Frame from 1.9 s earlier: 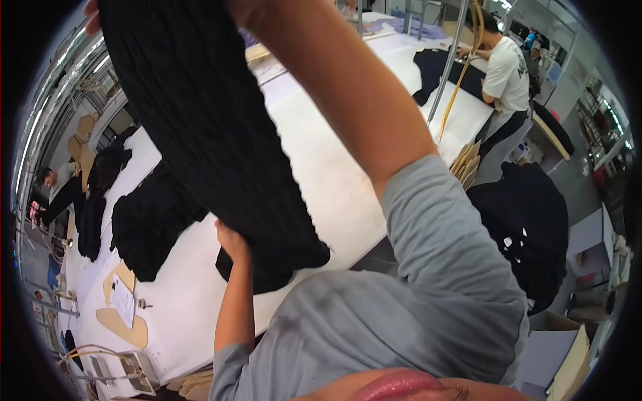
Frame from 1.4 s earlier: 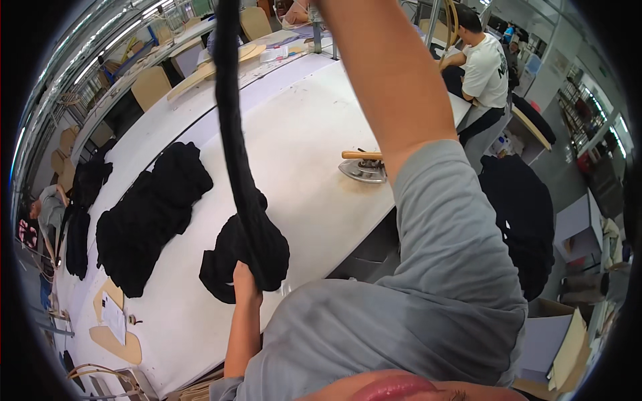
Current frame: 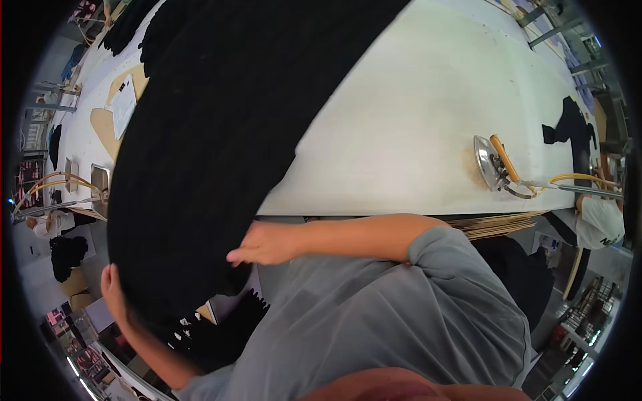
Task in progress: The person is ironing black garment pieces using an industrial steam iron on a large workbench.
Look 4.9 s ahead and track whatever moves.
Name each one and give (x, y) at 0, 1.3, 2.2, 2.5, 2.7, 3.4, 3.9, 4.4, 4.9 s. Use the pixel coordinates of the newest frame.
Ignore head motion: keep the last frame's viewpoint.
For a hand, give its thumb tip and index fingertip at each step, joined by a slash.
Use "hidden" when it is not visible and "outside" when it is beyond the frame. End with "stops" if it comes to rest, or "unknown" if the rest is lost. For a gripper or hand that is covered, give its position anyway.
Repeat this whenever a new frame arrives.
black knit sweater: (216, 150) (345, 152) (266, 189) (266, 189) (266, 189) (310, 168) (264, 205) (321, 158) (327, 160)
steam iron with wooden handle: (494, 162) (494, 162) (324, 137) (280, 162) (356, 135) (402, 135) (257, 167) (432, 108) (462, 133)
long wooden sleeve board: hidden (456, 90) (445, 102) (445, 102) (445, 102) (451, 104) (446, 99) hidden hidden
left hand: (118, 265)/(123, 265) (232, 174)/(231, 173) (273, 227)/(275, 199) (270, 225)/(274, 208) (264, 233)/(251, 216) (218, 208)/(233, 212) (223, 203)/(242, 207) (204, 199)/(218, 199) (218, 179)/(207, 170)
right hand: (237, 251)/(249, 260) (480, 142)/(498, 133) (332, 132)/(348, 128) (284, 158)/(302, 151) (360, 130)/(377, 131) (408, 132)/(417, 139) (262, 160)/(276, 156) (434, 103)/(442, 110) (470, 131)/(475, 141)

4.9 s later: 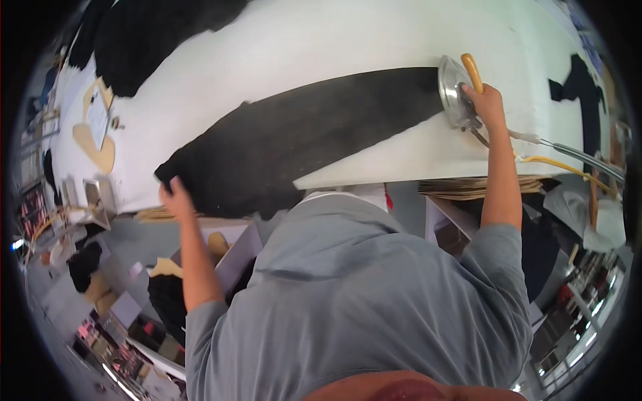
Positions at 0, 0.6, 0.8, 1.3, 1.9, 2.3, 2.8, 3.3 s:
black knit sweater: (286, 140) (233, 163) (233, 163) (233, 163) (233, 163) (233, 163) (233, 163) (277, 138)
steam iron with wooden handle: (457, 90) (239, 169) (275, 136) (434, 87) (228, 199) (375, 121) (476, 116) (498, 140)
left hand: (192, 169)/(181, 161) (209, 128)/(208, 127) (197, 130)/(208, 133) (197, 137)/(208, 139) (195, 125)/(210, 127) (195, 128)/(205, 127) (202, 144)/(199, 140) (201, 195)/(219, 193)
right hand: (468, 87)/(475, 99) (253, 162)/(264, 154) (292, 129)/(305, 121) (442, 74)/(454, 87) (245, 192)/(248, 189) (387, 112)/(402, 113) (478, 120)/(487, 110) (390, 103)/(404, 79)

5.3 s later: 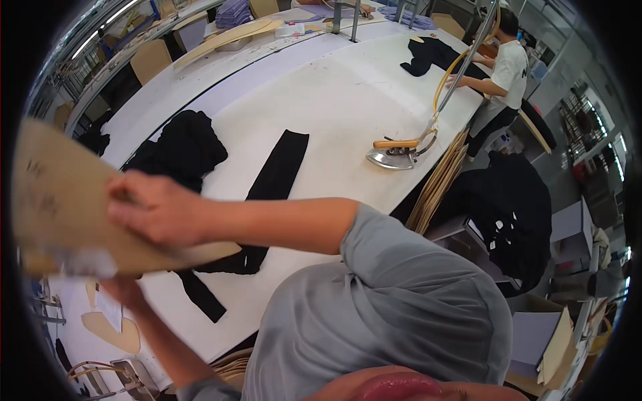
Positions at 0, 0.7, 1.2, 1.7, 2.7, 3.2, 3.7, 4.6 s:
black knit sweater: (266, 185) (194, 247) (202, 256) (185, 263) (149, 180) (206, 149) (234, 117) (222, 110)
long wooden sleeve board: (80, 206) (294, 175) (292, 166) (223, 216) (253, 207) (292, 212) (323, 208) (317, 207)
left hand: (109, 270)/(104, 253) (209, 260)/(200, 259) (180, 286)/(182, 282) (108, 272)/(117, 276) (240, 206)/(218, 186) (155, 135)/(126, 130) (156, 124)/(142, 113) (179, 155)/(156, 137)
right hand: (123, 236)/(113, 205) (335, 166)/(316, 144) (292, 185)/(285, 178) (281, 197)/(283, 189) (268, 191)/(268, 185) (237, 99)/(246, 88) (249, 47)/(245, 59) (266, 58)/(254, 50)

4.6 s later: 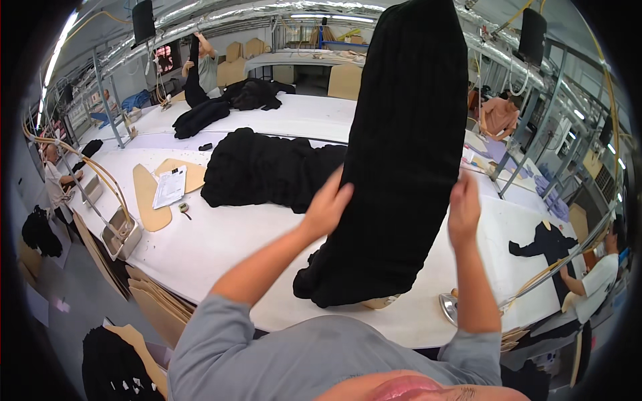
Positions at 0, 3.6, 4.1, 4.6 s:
black knit sweater: (396, 180) (268, 151) (290, 288) (281, 297)
long wooden sleeve board: (379, 302) hidden (466, 230) (433, 262)
left hand: (357, 180)/(353, 154) (179, 200)/(179, 180) (261, 336)/(262, 314) (259, 339)/(260, 321)

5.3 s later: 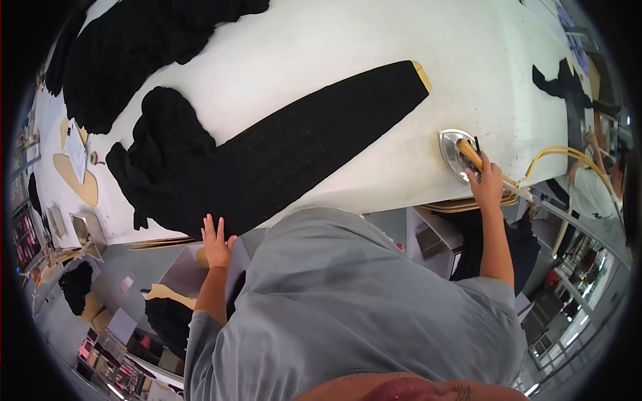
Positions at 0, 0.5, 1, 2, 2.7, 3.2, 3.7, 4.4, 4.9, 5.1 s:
black knit sweater: (236, 175) (236, 175) (236, 175) (236, 175) (236, 175) (223, 180) (225, 168) (225, 166) (226, 162) (213, 176)
steam iron with wooden handle: (461, 155) (409, 82) (259, 156) (419, 105) (249, 177) (433, 82) (332, 79) (278, 122) (290, 123) (203, 191)
long wooden sleeve board: (422, 76) (422, 76) (422, 76) (422, 76) (422, 76) (406, 57) (388, 38) (383, 36) (377, 39) (378, 40)
left hand: (235, 235)/(221, 217) (234, 233)/(213, 199) (206, 199)/(199, 183) (183, 202)/(189, 190) (218, 234)/(201, 216) (193, 258)/(181, 236) (223, 230)/(221, 211) (227, 235)/(221, 228) (202, 231)/(208, 231) (193, 233)/(206, 228)
right hand: (471, 166)/(484, 150) (416, 75)/(426, 75) (266, 143)/(287, 136) (422, 95)/(435, 106) (253, 173)/(268, 164) (439, 72)/(450, 81) (338, 63)/(353, 64) (296, 102)/(315, 99) (306, 112)/(322, 106) (215, 177)/(223, 168)

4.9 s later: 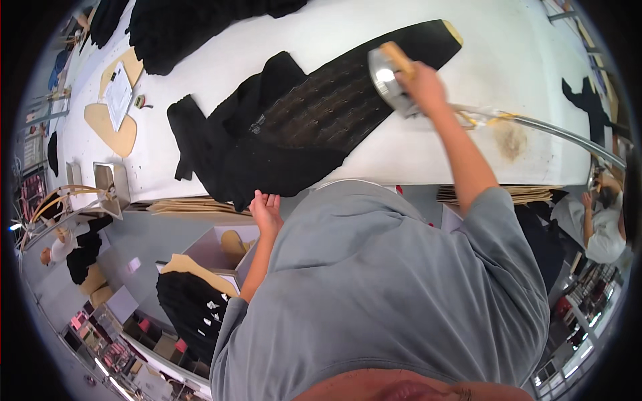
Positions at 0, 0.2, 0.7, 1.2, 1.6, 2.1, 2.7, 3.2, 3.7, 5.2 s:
black knit sweater: (286, 130) (269, 144) (294, 132) (294, 132) (294, 132) (287, 140) (266, 145) (288, 57) (315, 78) (355, 89)
steam iron with wooden handle: (392, 78) (298, 119) (376, 51) (441, 42) (524, 135) stops
long wooden sleeve board: (453, 32) (455, 33) (453, 31) (453, 31) (453, 31) (469, 22) (330, 73) (241, 133) (299, 152) (441, 145)
left hand: (256, 191)/(260, 193) (244, 192)/(259, 190) (249, 253)/(259, 251) (240, 158)/(232, 150) (245, 147)/(238, 135) (254, 172)/(251, 170) (271, 211)/(263, 202) (206, 173)/(229, 145) (278, 174)/(287, 175) (288, 186)/(281, 184)
right hand: (398, 77)/(408, 77) (299, 122)/(309, 114) (382, 42)/(393, 42) (458, 32)/(467, 36) (474, 55)/(484, 43) (349, 92)/(326, 61) (367, 136)/(366, 131) (364, 76)/(331, 66) (352, 113)/(351, 91) (465, 123)/(463, 127)

